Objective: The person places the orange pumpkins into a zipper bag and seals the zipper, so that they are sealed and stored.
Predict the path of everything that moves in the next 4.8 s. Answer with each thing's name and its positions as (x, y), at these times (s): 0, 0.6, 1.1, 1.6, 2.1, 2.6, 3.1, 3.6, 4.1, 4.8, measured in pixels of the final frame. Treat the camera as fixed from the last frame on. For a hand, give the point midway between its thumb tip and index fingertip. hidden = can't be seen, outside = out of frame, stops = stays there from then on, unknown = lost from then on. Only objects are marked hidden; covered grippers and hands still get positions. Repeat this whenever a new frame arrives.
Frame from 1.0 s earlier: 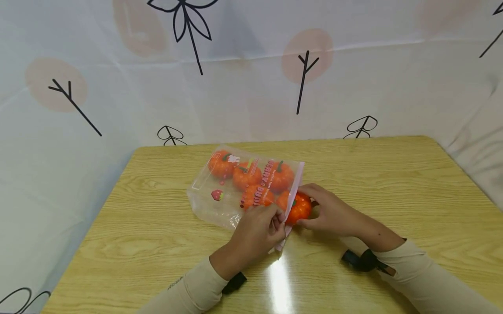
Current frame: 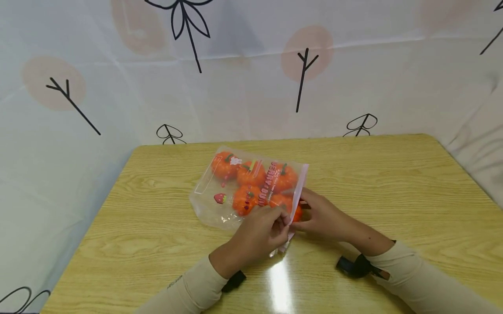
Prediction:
small orange pumpkin: (285, 208) (287, 208) (280, 204) (262, 201) stops
right hand: (292, 210) (300, 213) (299, 208) (297, 211) (294, 212) (300, 200) (300, 203) (298, 204) (308, 208) (309, 219)

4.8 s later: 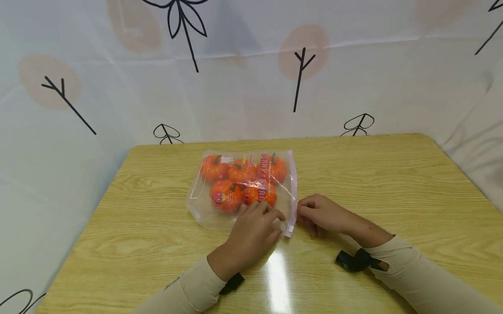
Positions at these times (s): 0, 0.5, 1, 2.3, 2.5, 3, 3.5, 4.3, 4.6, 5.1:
right hand: (307, 217) (305, 220) (298, 219) (292, 218) (291, 219) (292, 218) (297, 215) (294, 215) stops

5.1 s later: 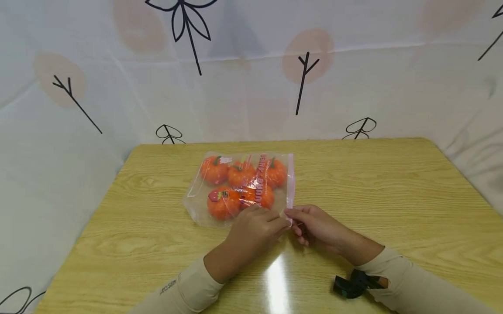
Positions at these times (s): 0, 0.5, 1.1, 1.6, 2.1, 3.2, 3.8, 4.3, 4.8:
clear zipper bag with pink seal: (242, 189) (241, 188) (242, 188) (244, 187) (247, 189) (258, 191) (263, 193) stops
left hand: (295, 226) (293, 227) (291, 227) (292, 230) (294, 232) (300, 243) (301, 247) (299, 247) (297, 248)
right hand: (295, 220) (296, 216) (295, 212) (297, 207) (299, 202) (310, 190) (315, 185) (317, 182) (319, 178)

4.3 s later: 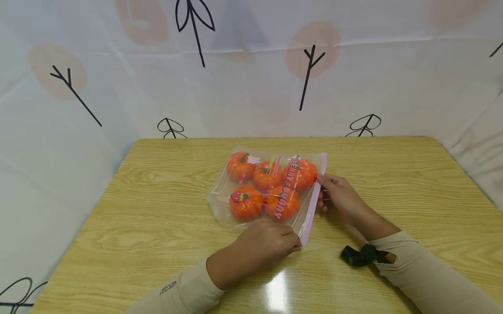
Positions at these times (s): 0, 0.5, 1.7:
right hand: (323, 181) (325, 177) (336, 171)

